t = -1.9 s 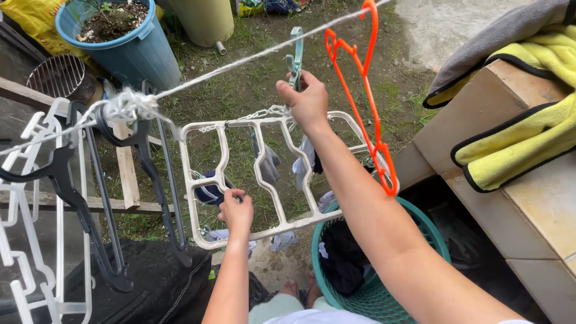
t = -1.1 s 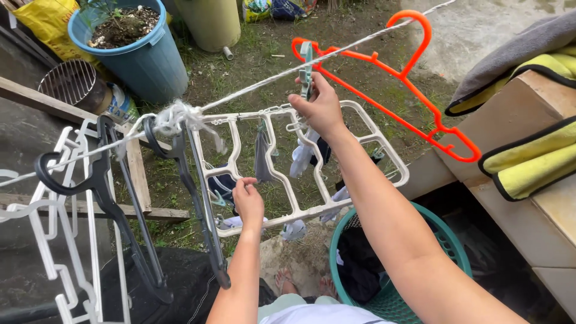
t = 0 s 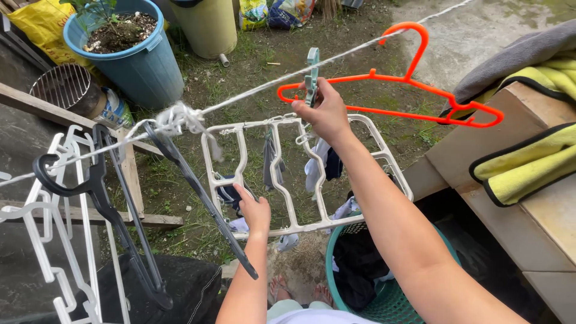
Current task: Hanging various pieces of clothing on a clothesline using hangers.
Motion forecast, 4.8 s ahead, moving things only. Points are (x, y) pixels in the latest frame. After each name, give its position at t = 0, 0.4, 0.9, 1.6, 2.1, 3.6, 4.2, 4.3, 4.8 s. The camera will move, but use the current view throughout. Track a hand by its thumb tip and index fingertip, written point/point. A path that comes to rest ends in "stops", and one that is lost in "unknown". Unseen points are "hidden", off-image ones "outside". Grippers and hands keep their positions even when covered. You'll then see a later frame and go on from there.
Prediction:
white clip hanger rack with socks: (304, 173) (308, 173) (313, 171) (308, 175) (293, 178) (273, 165) (286, 143) (287, 142) (284, 153)
black plastic hanger: (193, 184) (193, 184) (193, 184) (136, 210) (79, 201) stops
black plastic hanger: (115, 207) (115, 207) (115, 207) (121, 215) (61, 209) stops
left hand: (262, 199)/(233, 185) (276, 208)/(242, 194) (293, 174)/(274, 171) (75, 176)/(83, 158) (157, 161)/(167, 148) (250, 138)/(234, 128) (268, 155)/(236, 149) (268, 149)/(242, 142) (275, 126)/(269, 118)
right hand: (294, 104)/(302, 90) (299, 104)/(307, 88) (297, 105)/(306, 90) (289, 107)/(297, 92) (275, 110)/(283, 94) (259, 102)/(266, 82) (268, 96)/(274, 74) stops

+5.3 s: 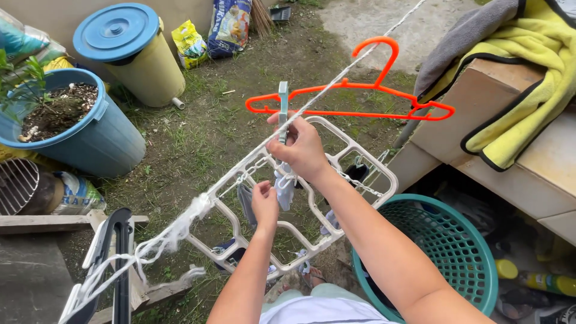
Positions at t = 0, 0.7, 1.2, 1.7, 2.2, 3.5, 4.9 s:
white clip hanger rack with socks: (292, 198) (294, 201) (313, 183) (317, 168) (339, 163) (338, 156) (350, 165)
left hand: (275, 187)/(270, 181) (276, 181)/(272, 186) (296, 153)/(289, 156) (302, 136)/(296, 139) (319, 130)/(315, 133) (326, 135)/(323, 129) (341, 154)/(339, 150)
right hand: (269, 146)/(271, 123) (331, 114)/(328, 96) (370, 75)/(358, 64) (378, 54)/(367, 56) (365, 83)/(361, 80) (347, 83)/(348, 77) (417, 105)/(394, 110)

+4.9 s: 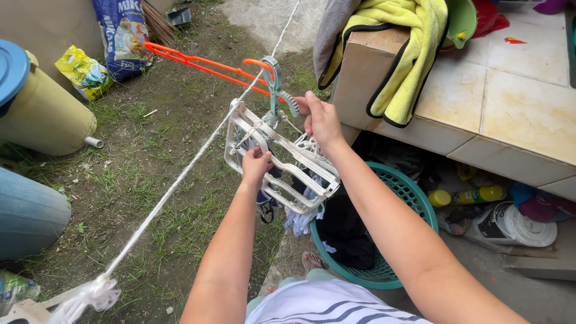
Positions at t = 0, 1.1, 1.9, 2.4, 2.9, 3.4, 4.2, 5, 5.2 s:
short white plastic chain: (306, 144) (444, 134) (468, 121) (468, 121) (468, 121) (468, 121) (468, 121) hidden hidden
black shorts: (347, 234) (347, 234) (347, 234) (344, 231) (351, 237) (369, 230) (358, 251) (247, 256) (246, 256)
left hand: (269, 152)/(267, 147) (442, 132)/(442, 127) (415, 162)/(422, 161) (333, 234)/(328, 228) (335, 238)/(328, 231) (343, 213)/(339, 220) (335, 219)/(326, 213) (220, 257)/(187, 266) (212, 257)/(210, 257)
right hand: (310, 93)/(295, 101) (491, 99)/(468, 106) (444, 155)/(435, 157) (357, 232)/(360, 228) (360, 236)/(367, 231) (397, 224)/(398, 225) (371, 211)/(377, 216) (232, 229)/(218, 226) (223, 209)/(211, 206)

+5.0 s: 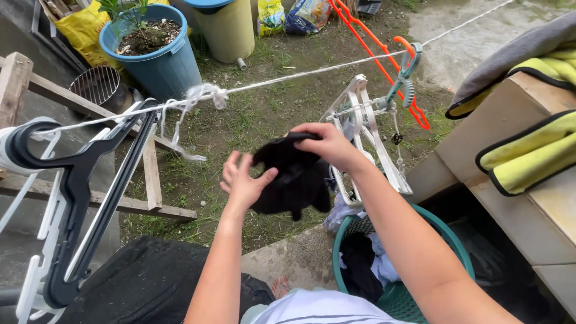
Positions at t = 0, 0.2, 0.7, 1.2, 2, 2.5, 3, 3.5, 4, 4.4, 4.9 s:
black plastic hanger: (95, 180) (95, 180) (95, 180) (95, 180) (95, 180) (95, 180) (85, 177) (80, 159) (241, 184) (248, 185) (221, 174)
black shorts: (292, 176) (291, 178) (284, 195) (279, 177) (215, 202) (239, 183) (215, 241) (221, 234) (221, 212) (205, 198) (233, 207)
left hand: (272, 167)/(248, 156) (269, 160)/(266, 161) (259, 174)/(246, 172) (247, 182)/(240, 174) (200, 174)/(191, 154) (172, 198)/(172, 187) (189, 209)/(182, 212) (192, 217)/(180, 209) (182, 187)/(177, 192) (180, 180)/(175, 172) (211, 182)/(206, 164)
right hand: (297, 148)/(290, 139) (302, 128)/(295, 121) (280, 148)/(272, 148) (285, 160)/(285, 146) (221, 191)/(220, 179) (244, 138)/(241, 134) (89, 170)/(102, 161) (93, 159)/(117, 130) (246, 190)/(236, 173) (265, 181)/(272, 192) (235, 173)/(238, 174)

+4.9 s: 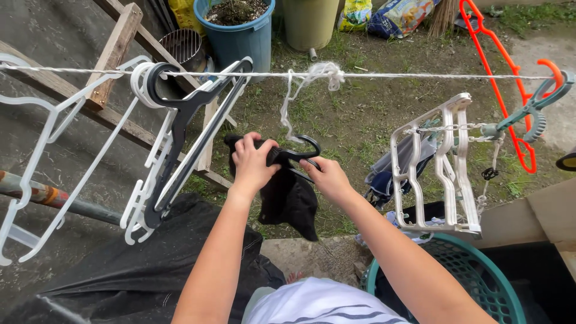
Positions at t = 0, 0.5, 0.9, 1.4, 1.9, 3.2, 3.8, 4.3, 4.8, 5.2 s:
black plastic hanger: (290, 160) (304, 155) (290, 160) (292, 171) (305, 154) (370, 115) stops
black shorts: (284, 193) (255, 184) (285, 193) (304, 195) (306, 172) (355, 142) stops
black garment: (393, 285) (393, 285) (393, 285) (393, 285) (393, 285) (393, 285) (400, 288) (414, 283) (479, 311) (468, 302)
left hand: (276, 165)/(277, 147) (282, 157)/(279, 145) (265, 171)/(264, 158) (260, 186)/(264, 173) (284, 161)/(283, 151) (329, 214)/(329, 214) (397, 282)/(395, 270) (404, 258)/(398, 274) (472, 301)/(482, 275) (469, 303)/(466, 285)
right hand: (302, 163)/(303, 165) (290, 192)/(304, 176) (342, 169)/(342, 171) (364, 146)/(367, 144) (349, 172)/(350, 148) (476, 190)/(454, 191) (428, 302)/(425, 303) (434, 301)/(426, 297) outside (494, 273)/(484, 267)

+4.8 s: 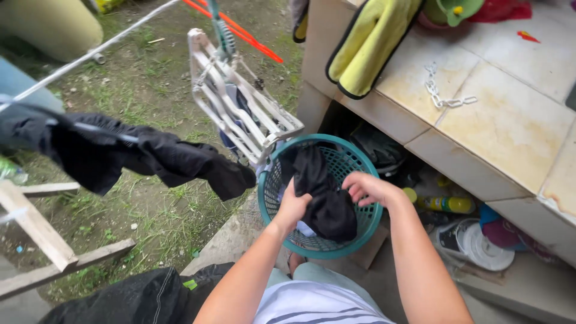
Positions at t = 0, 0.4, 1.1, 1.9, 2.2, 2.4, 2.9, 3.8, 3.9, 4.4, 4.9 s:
black plastic hanger: outside outside outside outside outside outside outside (78, 266) (77, 266) (96, 260) (66, 282)
black garment: (322, 196) (296, 206) (178, 267) (73, 298) (88, 303) (93, 315) (109, 306) (94, 275) (97, 275) (51, 288) (74, 313)
left hand: (311, 196)/(307, 172) (288, 211)/(285, 197) (138, 269)/(145, 260) outside outside outside (10, 318)/(30, 314) (15, 262)/(29, 268) (22, 262)/(30, 268) (66, 281)/(57, 262) (9, 300)/outside
right hand: (344, 185)/(342, 191) (297, 172)/(295, 170) (151, 232)/(166, 222) (28, 267)/outside outside outside outside (113, 266)/(114, 265) (111, 266)/(112, 260) (98, 262)/(100, 266) (114, 253)/(106, 262)

